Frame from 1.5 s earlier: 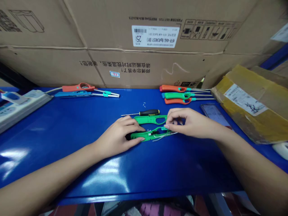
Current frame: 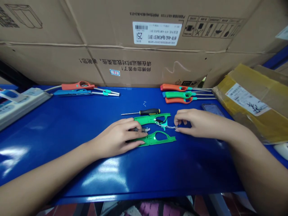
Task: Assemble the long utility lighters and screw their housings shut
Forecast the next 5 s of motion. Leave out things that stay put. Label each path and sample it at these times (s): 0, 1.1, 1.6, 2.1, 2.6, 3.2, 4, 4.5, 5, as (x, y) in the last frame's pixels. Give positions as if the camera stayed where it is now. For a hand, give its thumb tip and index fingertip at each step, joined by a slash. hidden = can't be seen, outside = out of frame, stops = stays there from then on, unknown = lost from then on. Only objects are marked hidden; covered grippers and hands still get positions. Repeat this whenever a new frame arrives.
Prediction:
green housing half: (152, 140) (153, 145) (153, 146) (151, 147) (150, 138) (153, 138) stops
green housing half: (151, 119) (151, 119) (151, 120) (150, 118) (148, 112) stops
teal lighter trigger: (164, 125) (165, 126) (165, 126) (165, 126) (165, 126) (165, 126) (161, 119) (151, 129) (151, 130)
metal nozzle tube with wired igniter: (175, 127) (177, 132) (202, 130) stops
clear lighter fuel tank: (144, 130) (142, 126) (143, 120) stops
black and yellow screwdriver: (144, 112) (144, 112) (144, 112) (144, 112) (141, 107) stops
left hand: (143, 143)/(149, 136) (144, 157)/(149, 143) (135, 128)/(139, 122) (143, 148)/(150, 122) (140, 138)/(149, 118) (139, 141)/(149, 131) (145, 135)/(152, 124) (145, 131)/(151, 127) (147, 134)/(152, 129)
right hand: (176, 130)/(178, 129) (174, 133)/(176, 136) (169, 120)/(166, 117) (156, 144)/(149, 120) (157, 138)/(150, 114) (172, 122)/(170, 121) (165, 123)/(165, 120) (155, 133)/(152, 127) (152, 135)/(149, 130)

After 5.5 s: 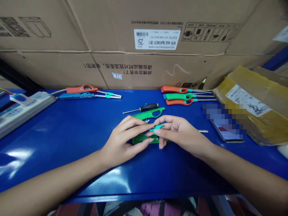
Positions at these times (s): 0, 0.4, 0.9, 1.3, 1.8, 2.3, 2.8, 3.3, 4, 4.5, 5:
teal lighter trigger: (158, 128) (155, 136) (154, 133) (156, 131) (165, 120) (167, 115) (165, 123) (165, 138) (160, 140) (162, 142) (160, 138)
metal nozzle tube with wired igniter: (202, 131) (202, 131) (202, 131) (202, 131) (169, 130) (182, 130) (186, 140) (162, 140) (160, 143) (172, 143) (169, 140)
left hand: (150, 139)/(157, 127) (152, 136)/(152, 127) (151, 131)/(150, 138) (153, 132)/(154, 135) (150, 127)/(151, 124) (154, 123)/(154, 123) (158, 141)/(161, 138) (153, 141)/(157, 138) (155, 140)/(156, 139) (154, 139)/(155, 137) (154, 137)/(154, 134)
right hand: (152, 131)/(152, 127) (160, 137)/(151, 136) (155, 145)/(150, 130) (159, 135)/(154, 131) (166, 126)/(165, 119) (166, 122)/(165, 112) (166, 131)/(165, 123) (166, 145)/(161, 139) (161, 147)/(156, 140) (161, 137)/(158, 133) (160, 134)/(160, 133)

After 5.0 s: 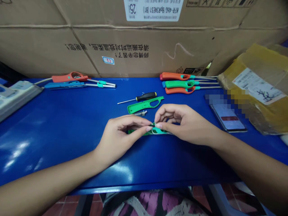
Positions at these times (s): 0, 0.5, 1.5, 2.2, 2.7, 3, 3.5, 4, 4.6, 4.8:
metal nozzle tube with wired igniter: (166, 133) (170, 129) (171, 132) (167, 131) (161, 131) (167, 129) (162, 131) (173, 130) (168, 128) (167, 130)
left hand: (151, 129)/(150, 126) (151, 136)/(154, 121) (149, 138)/(154, 126) (147, 137)/(154, 126) (148, 137)/(154, 127) (149, 137)/(154, 128) (148, 137)/(153, 128) (148, 139)/(154, 129) (148, 136)/(153, 129) (148, 135)/(153, 130)
right hand: (157, 126)/(157, 125) (155, 125)/(158, 119) (155, 129)/(157, 121) (154, 126)/(156, 121) (156, 122)/(158, 122) (164, 122)/(166, 125) (161, 127)/(162, 132) (164, 131)/(168, 138) (161, 129)/(162, 130) (158, 135)/(155, 135)

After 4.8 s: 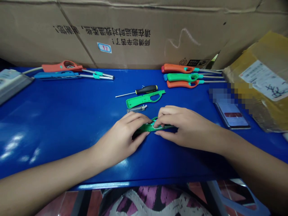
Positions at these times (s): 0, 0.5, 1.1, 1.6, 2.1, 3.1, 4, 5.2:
metal nozzle tube with wired igniter: (168, 126) (179, 127) (176, 125) (173, 124) (171, 120) (177, 118) (170, 122) (176, 123)
right hand: (159, 131)/(155, 131) (158, 130)/(159, 131) (164, 129)/(165, 131) (172, 122)/(173, 128) (173, 126)/(169, 130) (178, 120)/(174, 118) (170, 121)/(175, 126) (170, 124)/(175, 126)

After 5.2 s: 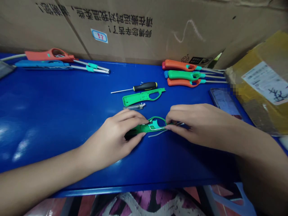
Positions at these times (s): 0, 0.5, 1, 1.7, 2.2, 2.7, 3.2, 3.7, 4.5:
green housing half: (146, 128) (150, 128) (151, 128) (146, 128) (145, 128) (144, 127) (145, 127) (146, 126) (147, 122)
teal lighter trigger: (155, 125) (157, 126) (158, 126) (156, 124) (155, 124) (154, 122) (152, 122) (152, 124) (151, 119)
metal nozzle tube with wired igniter: (176, 125) (179, 128) (176, 127) (170, 125) (171, 123) (170, 123) (170, 123) (170, 123) (175, 123)
left hand: (145, 131)/(150, 126) (144, 132)/(154, 127) (145, 134)/(155, 127) (144, 132)/(153, 122) (143, 131)/(152, 119) (142, 131)/(154, 118) (145, 127)/(155, 118) (143, 126)/(153, 117) (145, 128)/(154, 116)
right hand: (170, 125)/(174, 128) (164, 132)/(168, 121) (160, 131)/(165, 126) (158, 128)/(163, 129) (156, 124)/(155, 128) (155, 122)/(155, 129) (154, 123)/(152, 128) (160, 127)/(159, 117) (177, 127)/(179, 122)

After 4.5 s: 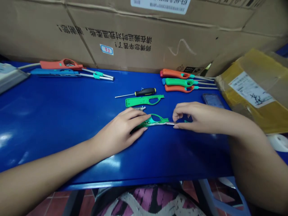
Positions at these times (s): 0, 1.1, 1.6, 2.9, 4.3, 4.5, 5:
teal lighter trigger: (151, 121) (151, 120) (151, 121) (152, 124) (152, 125) stops
metal nozzle tube with wired igniter: (172, 124) (171, 122) (166, 123) (167, 125) (170, 125) stops
left hand: (146, 128)/(154, 118) (145, 126)/(152, 116) (149, 129)/(152, 116) (149, 129)/(150, 127) (146, 134)/(153, 130) stops
right hand: (174, 127)/(176, 123) (174, 124)/(174, 128) (163, 125)/(164, 122) (155, 128)/(156, 122) (157, 125)/(152, 124) stops

